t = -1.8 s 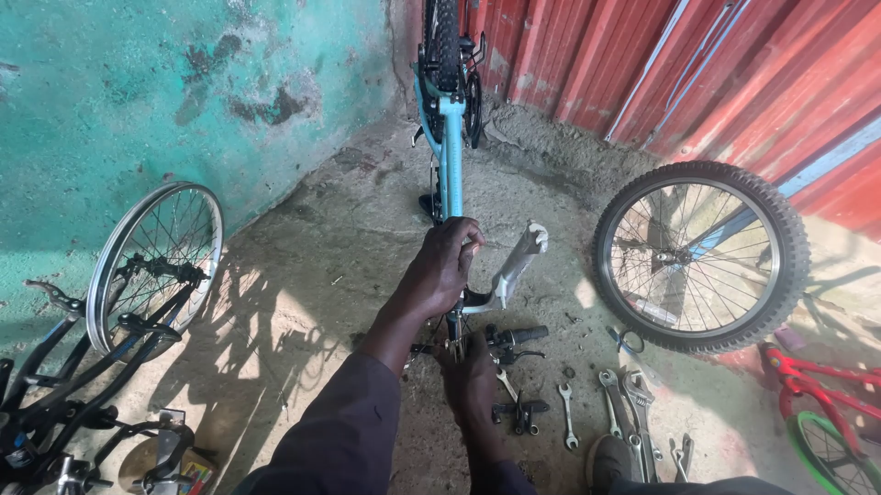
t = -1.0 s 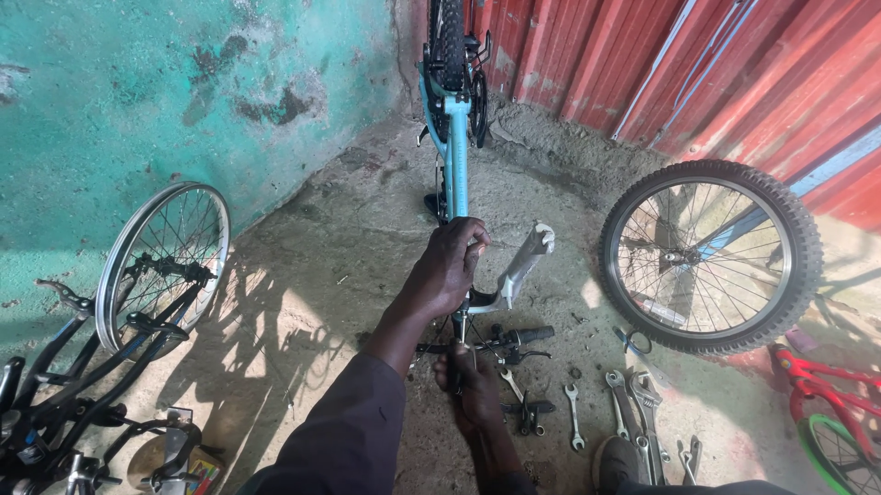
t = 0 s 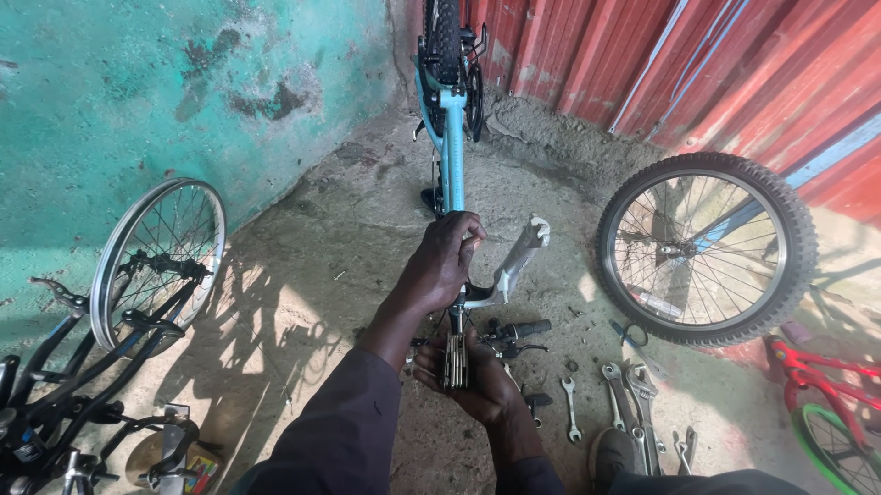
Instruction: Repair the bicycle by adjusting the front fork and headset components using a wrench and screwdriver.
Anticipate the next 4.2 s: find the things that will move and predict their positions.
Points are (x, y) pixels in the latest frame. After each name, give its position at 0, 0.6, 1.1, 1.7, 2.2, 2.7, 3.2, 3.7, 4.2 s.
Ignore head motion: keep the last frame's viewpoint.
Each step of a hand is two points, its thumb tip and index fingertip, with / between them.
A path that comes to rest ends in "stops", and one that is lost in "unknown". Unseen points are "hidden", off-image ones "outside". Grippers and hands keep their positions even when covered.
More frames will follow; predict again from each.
left hand: (474, 243)/(479, 240) (468, 245)/(478, 236) (472, 245)/(479, 240) (472, 245)/(479, 240) (469, 244)/(479, 238) (470, 244)/(479, 238) (473, 244)/(479, 239) (489, 251)/(478, 231) (462, 304)/(454, 322)
right hand: (472, 327)/(430, 343) (476, 344)/(445, 336) (479, 331)/(449, 348) (477, 325)/(436, 344) (451, 340)/(457, 348) (455, 351)/(438, 346) (458, 350)/(464, 360) (485, 326)/(443, 344) (445, 349)/(471, 347)

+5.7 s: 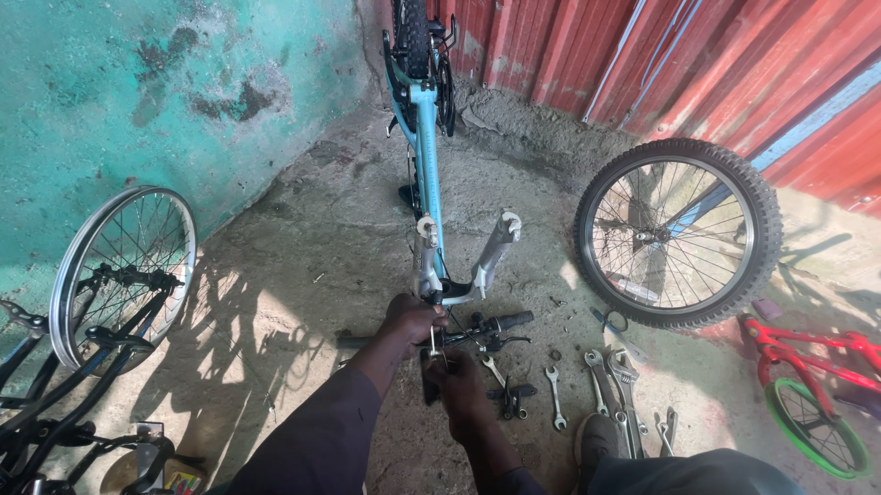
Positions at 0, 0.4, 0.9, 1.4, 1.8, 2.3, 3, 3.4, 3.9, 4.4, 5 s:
folding hex key multi-tool: (432, 373) (480, 351) (581, 317) (610, 317) (634, 322) (639, 323) stops
left hand: (443, 308)/(443, 314) (449, 307)/(445, 312) (433, 310)/(444, 318) (444, 310)/(438, 312) (443, 308)/(451, 314) (451, 311)/(464, 315) (444, 315)/(460, 319) (437, 317)/(457, 319) (437, 317)/(451, 322) (450, 316)/(455, 325) (447, 307)/(451, 318)
right hand: (422, 365)/(426, 375) (485, 325)/(480, 329) (572, 285)/(563, 287) (586, 282)/(578, 282) (608, 285)/(599, 283) (608, 283)/(598, 281) (608, 284)/(598, 285) stops

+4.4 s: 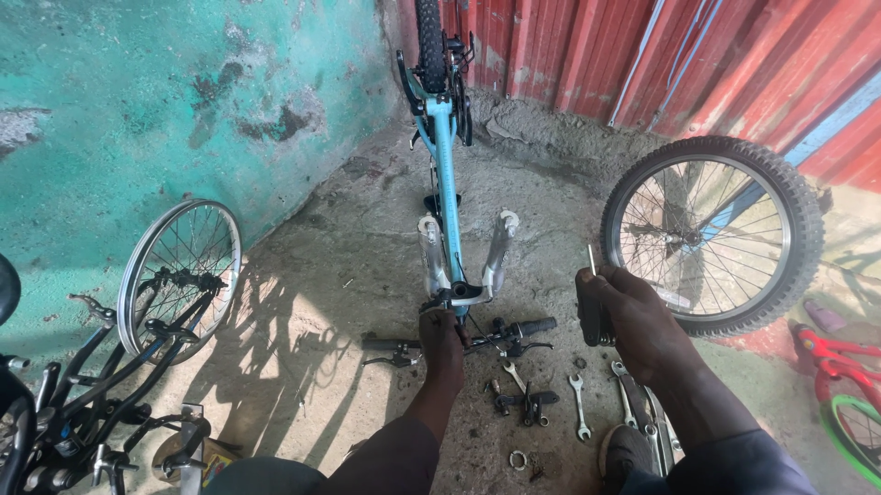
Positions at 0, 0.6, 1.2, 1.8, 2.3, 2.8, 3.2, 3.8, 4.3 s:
folding hex key multi-tool: (595, 308) (591, 308) (590, 308) (591, 310) (569, 328) (492, 471) (472, 439) (470, 466) (432, 383)
left hand: (452, 312)/(456, 321) (450, 305)/(455, 315) (448, 306)/(457, 311) (437, 302)/(451, 309) (440, 340)/(450, 347) (461, 416)/(467, 417) (362, 240)/(381, 226) (462, 477)/(458, 480) (412, 354)/(437, 359)
right hand: (582, 275)/(579, 279) (581, 275)/(578, 279) (580, 276)/(576, 280) (579, 274)/(577, 279) (554, 295)/(555, 300) (478, 454)/(488, 451) (431, 303)/(455, 284) (469, 464)/(479, 470) (423, 381)/(417, 376)

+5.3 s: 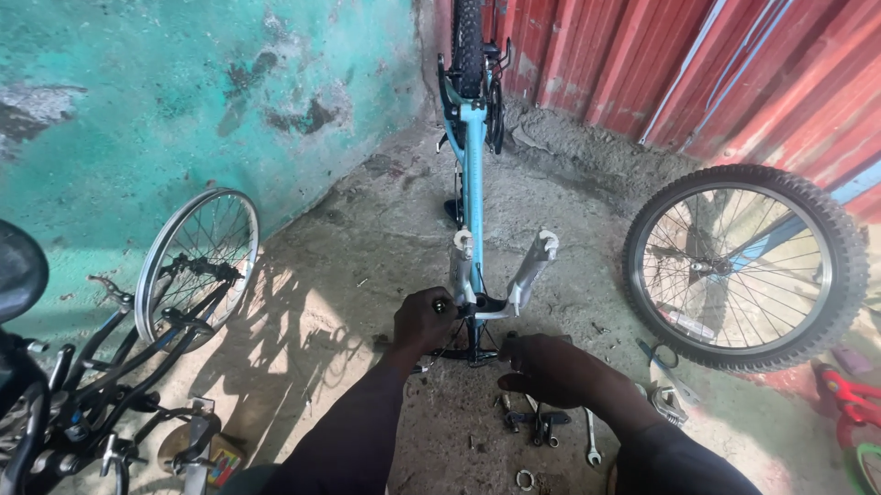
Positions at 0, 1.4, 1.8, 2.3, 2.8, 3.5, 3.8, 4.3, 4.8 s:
folding hex key multi-tool: (440, 307) (435, 305) (434, 309) (433, 308) (434, 310) (428, 296) (441, 276) (434, 273) (433, 296)
left hand: (457, 303)/(455, 309) (455, 309)/(447, 313) (447, 318)/(443, 304) (456, 317)/(436, 299) (453, 305)/(432, 303) (458, 313)/(420, 302) (449, 293)/(429, 282) (443, 280)/(438, 282) (446, 310)/(440, 307)
right hand: (502, 382)/(500, 362) (459, 313)/(471, 297) (478, 296)/(474, 291) (467, 285)/(459, 304) (461, 319)/(464, 294) (472, 294)/(462, 302) (463, 311)/(465, 292) (481, 303)/(465, 312) (461, 323)/(462, 314)

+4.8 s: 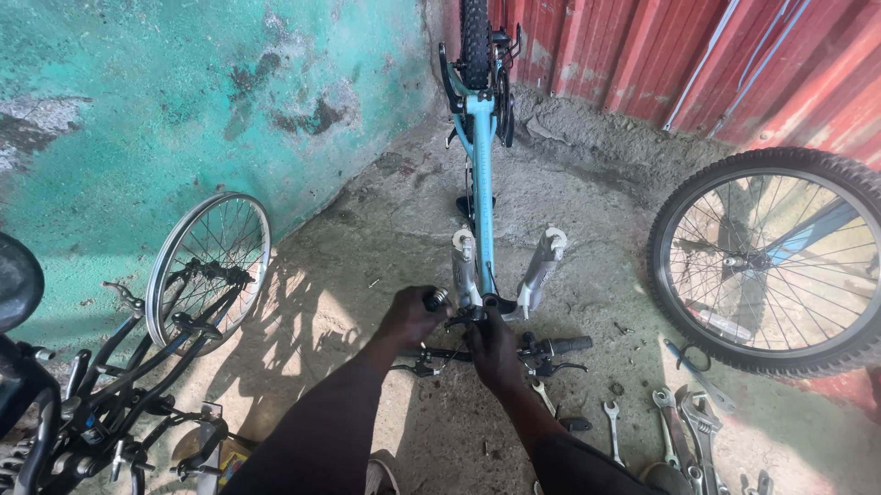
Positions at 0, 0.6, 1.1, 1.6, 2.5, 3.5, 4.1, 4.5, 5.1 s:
folding hex key multi-tool: (436, 298) (445, 304) (442, 302) (446, 299) (506, 474) stops
black V-brake arm: (468, 318) (473, 316) (472, 317) (472, 317) (465, 319) hidden hidden hidden (446, 400)
left hand: (452, 312)/(446, 309) (462, 306)/(451, 312) (462, 307)/(450, 311) (463, 309)/(453, 311) (456, 245)/(440, 211) (476, 249)/(477, 239) stops
right hand: (468, 326)/(470, 316) (468, 324)/(472, 314) (466, 322)/(469, 315) (467, 323)/(465, 318) (454, 352)/(478, 336) (459, 311)/(469, 316) (462, 302)/(460, 302) (462, 302)/(450, 306) (473, 370)/(450, 377)

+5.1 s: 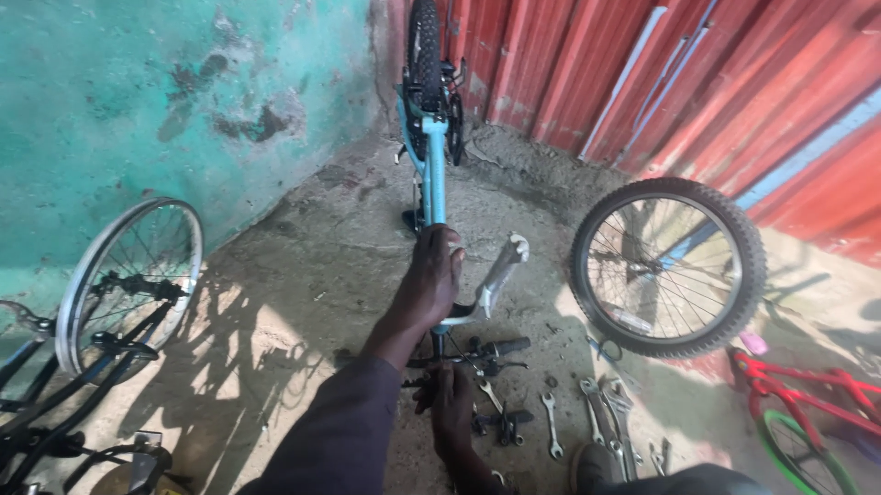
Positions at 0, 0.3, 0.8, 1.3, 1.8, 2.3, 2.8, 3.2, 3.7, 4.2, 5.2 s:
black V-brake arm: (425, 395) (492, 346) (531, 337) (518, 329) (512, 332) (524, 359) (589, 399) (554, 410) (570, 371) (458, 390) (385, 397)
dirty beige grease jar: hidden hidden outside outside outside outside outside outside (712, 359) (572, 357) (460, 352)
round jar lid: hidden hidden outside outside outside outside outside (801, 490) (843, 349) (773, 414) (616, 365)
left hand: (462, 254)/(459, 242) (476, 255)/(466, 234) (542, 350)/(540, 322) (516, 327)/(518, 312) (501, 304)/(502, 297) (513, 329)/(523, 328) (602, 355)/(594, 377) (572, 386)/(572, 424) (589, 384)/(562, 347) (494, 301)/(486, 321) (417, 317)/(448, 329)
right hand: (450, 365)/(427, 374) (504, 322)/(481, 338) (542, 318)/(522, 323) (534, 314)/(525, 321) (535, 319)/(530, 308) (641, 372)/(629, 342) (730, 448)/(744, 460) (739, 494)/outside (687, 364)/(671, 337) (531, 348)/(546, 289) (520, 384)/(528, 306)

